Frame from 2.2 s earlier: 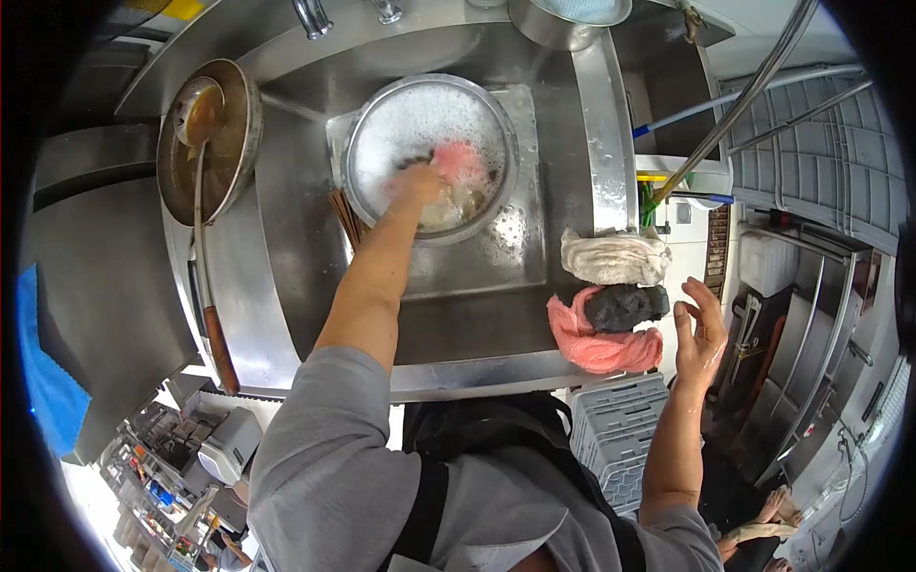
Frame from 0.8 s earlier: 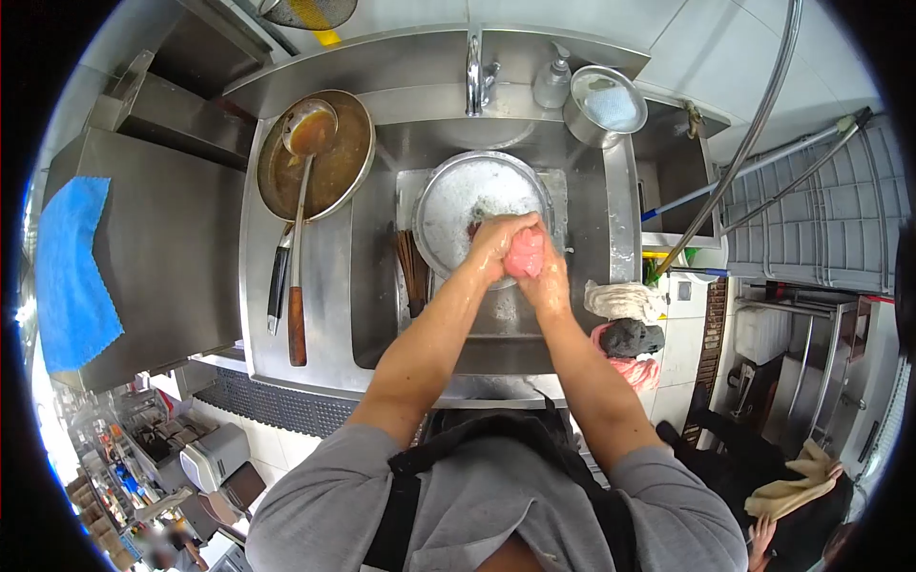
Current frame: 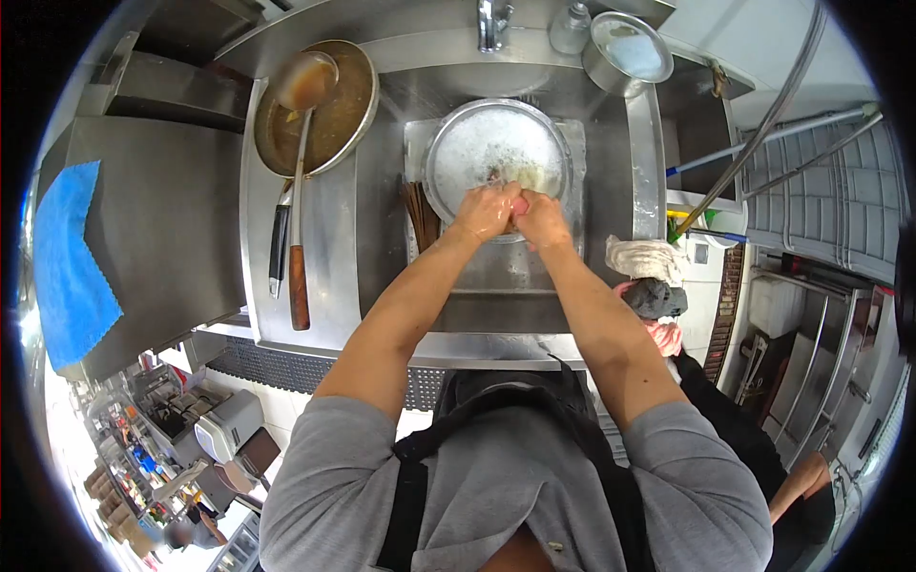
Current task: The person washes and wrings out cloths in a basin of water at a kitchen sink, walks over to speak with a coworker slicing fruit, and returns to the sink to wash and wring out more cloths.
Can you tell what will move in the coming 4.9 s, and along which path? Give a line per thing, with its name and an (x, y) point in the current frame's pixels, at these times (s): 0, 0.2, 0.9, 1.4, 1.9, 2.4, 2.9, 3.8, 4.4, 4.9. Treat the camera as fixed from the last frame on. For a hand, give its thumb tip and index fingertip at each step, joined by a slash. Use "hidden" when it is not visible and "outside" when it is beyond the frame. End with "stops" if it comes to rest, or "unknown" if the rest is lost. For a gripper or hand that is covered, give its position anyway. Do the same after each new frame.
light pink cloth: (518, 209) (530, 230) (653, 220) stops
off-white cloth: hidden hidden hidden hidden (532, 176) (488, 182) (534, 169) (658, 262) stops
dark red cloth: hidden hidden hidden hidden hidden hidden hidden hidden (515, 169) (475, 173)
left hand: (515, 205)/(512, 192) (532, 208)/(527, 196) (622, 224)/(624, 196) (508, 191)/(510, 180) (531, 168)/(526, 154) (455, 159)/(482, 157) (530, 119)/(531, 123) (619, 240)/(613, 229) (503, 166)/(497, 163) (480, 165)/(475, 159)
right hand: (517, 207)/(518, 201) (529, 218)/(531, 214) (691, 238)/(693, 226) (693, 276)/(692, 268) (574, 206)/(584, 166) (494, 191)/(501, 162) (526, 176)/(543, 134) (678, 294)/(692, 253) (706, 315)/(720, 291) (627, 266)/(628, 239)

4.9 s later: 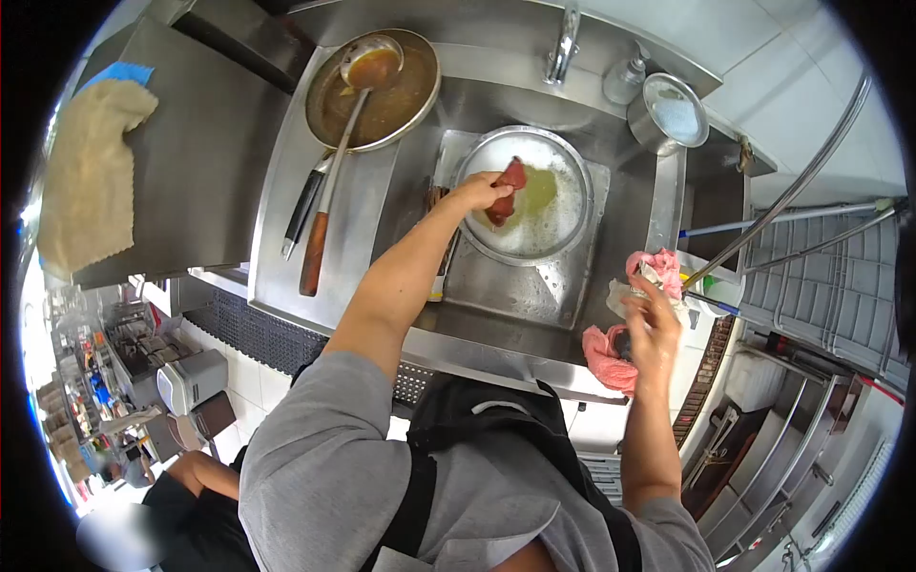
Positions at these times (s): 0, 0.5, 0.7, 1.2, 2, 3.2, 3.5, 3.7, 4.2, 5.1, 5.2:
dark red cloth: (505, 192) (533, 184) (523, 202) (539, 191) (532, 191) (533, 219) (514, 232) (538, 201) (525, 214) (534, 208) (535, 225)
left hand: (512, 185)/(508, 179) (506, 208)/(517, 194) (499, 202)/(504, 193) (543, 163)/(549, 151) (521, 177)/(531, 182) (511, 232)/(508, 233) (530, 209)/(527, 209) (527, 188)/(535, 190) (528, 174)/(531, 170) (530, 204)/(543, 178) (531, 226)/(545, 203)
right hand: (633, 303)/(639, 278) (565, 164)/(562, 159) (570, 158)/(569, 149) (555, 166)/(556, 163) (539, 205)/(552, 206) (563, 259)/(570, 240) (562, 255)/(576, 228) (542, 209)/(553, 182) (534, 253)/(551, 209) (536, 210)/(535, 197) (530, 230)/(534, 219)

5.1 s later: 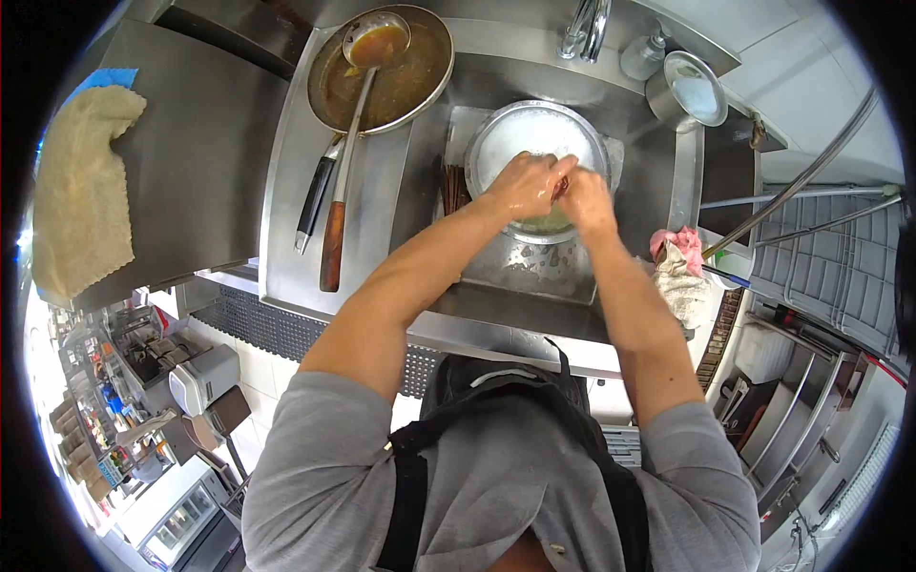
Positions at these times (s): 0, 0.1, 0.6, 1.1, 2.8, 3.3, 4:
dark red cloth: (560, 187) (560, 205) (587, 266) hidden hidden hidden hidden
left hand: (556, 184)/(570, 158) (556, 206)/(570, 182) (490, 205)/(468, 195) (436, 334)/(426, 299) (347, 488)/(352, 487) (250, 500)/(251, 498) (265, 500)/(268, 499)
right hand: (561, 189)/(559, 177) (555, 210)/(558, 198) (578, 281)/(595, 268) (520, 294)/(511, 276) (200, 449)/(199, 447) (201, 426)/(203, 424) (185, 468)/(185, 467)

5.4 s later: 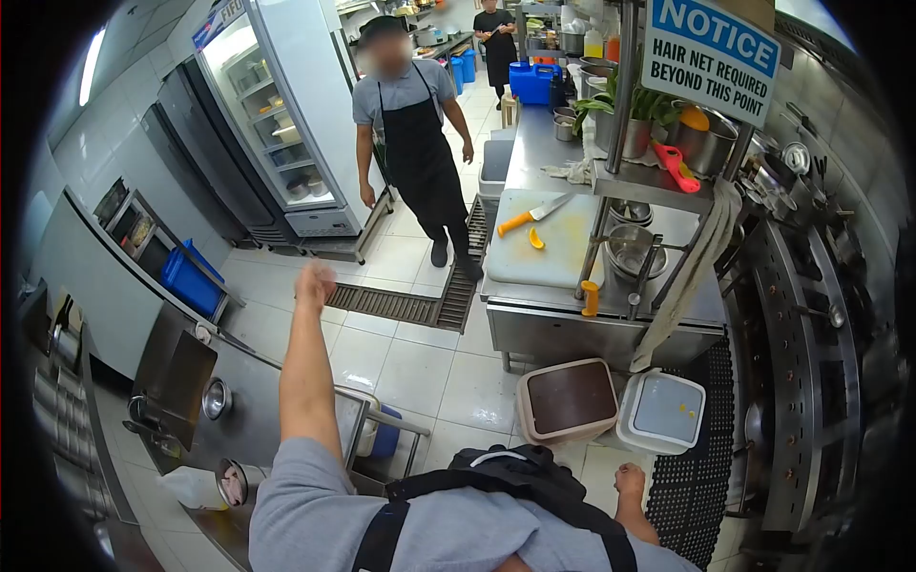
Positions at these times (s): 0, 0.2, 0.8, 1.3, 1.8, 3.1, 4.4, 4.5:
left hand: (319, 260)/(326, 262) (399, 374)/(401, 371) (450, 461)/(448, 458) (470, 487)/(469, 487) (481, 481)/(481, 474) (489, 477)/(489, 474) (497, 478)/(496, 475) (497, 477)/(496, 474)
right hand: (620, 471)/(620, 467) (623, 471)/(622, 468) (645, 473)/(645, 470) (655, 484)/(653, 481) (653, 472)/(651, 469) (662, 467)/(661, 462) stops

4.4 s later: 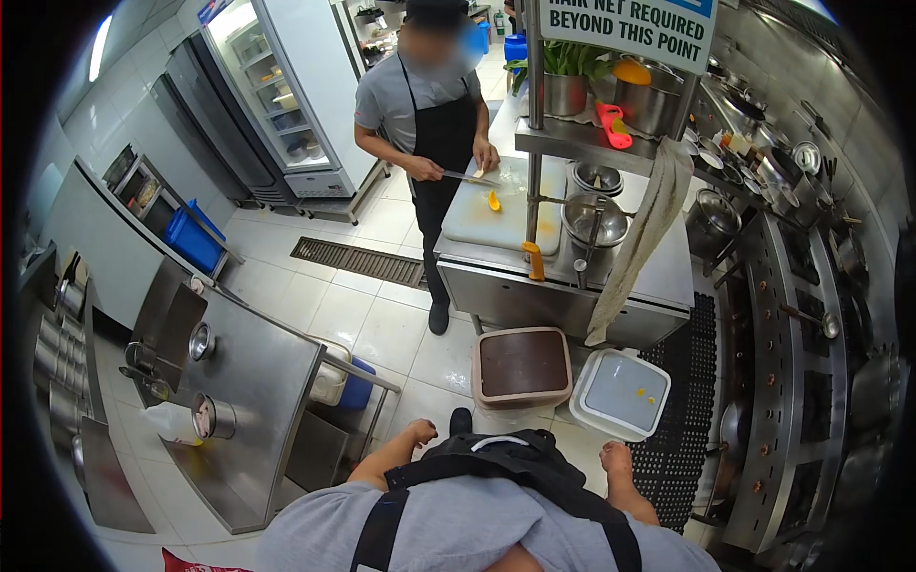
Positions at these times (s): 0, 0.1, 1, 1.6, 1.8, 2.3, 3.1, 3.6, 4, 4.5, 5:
left hand: (435, 433)/(436, 431) (435, 432)/(436, 429) (438, 431)/(438, 427) (439, 430)/(439, 428) (439, 429)/(440, 427) (444, 418)/(444, 414) (331, 282)/(316, 274) (244, 142)/(215, 140) (396, 348)/(391, 343) (415, 452)/(418, 449) (443, 429)/(443, 418)

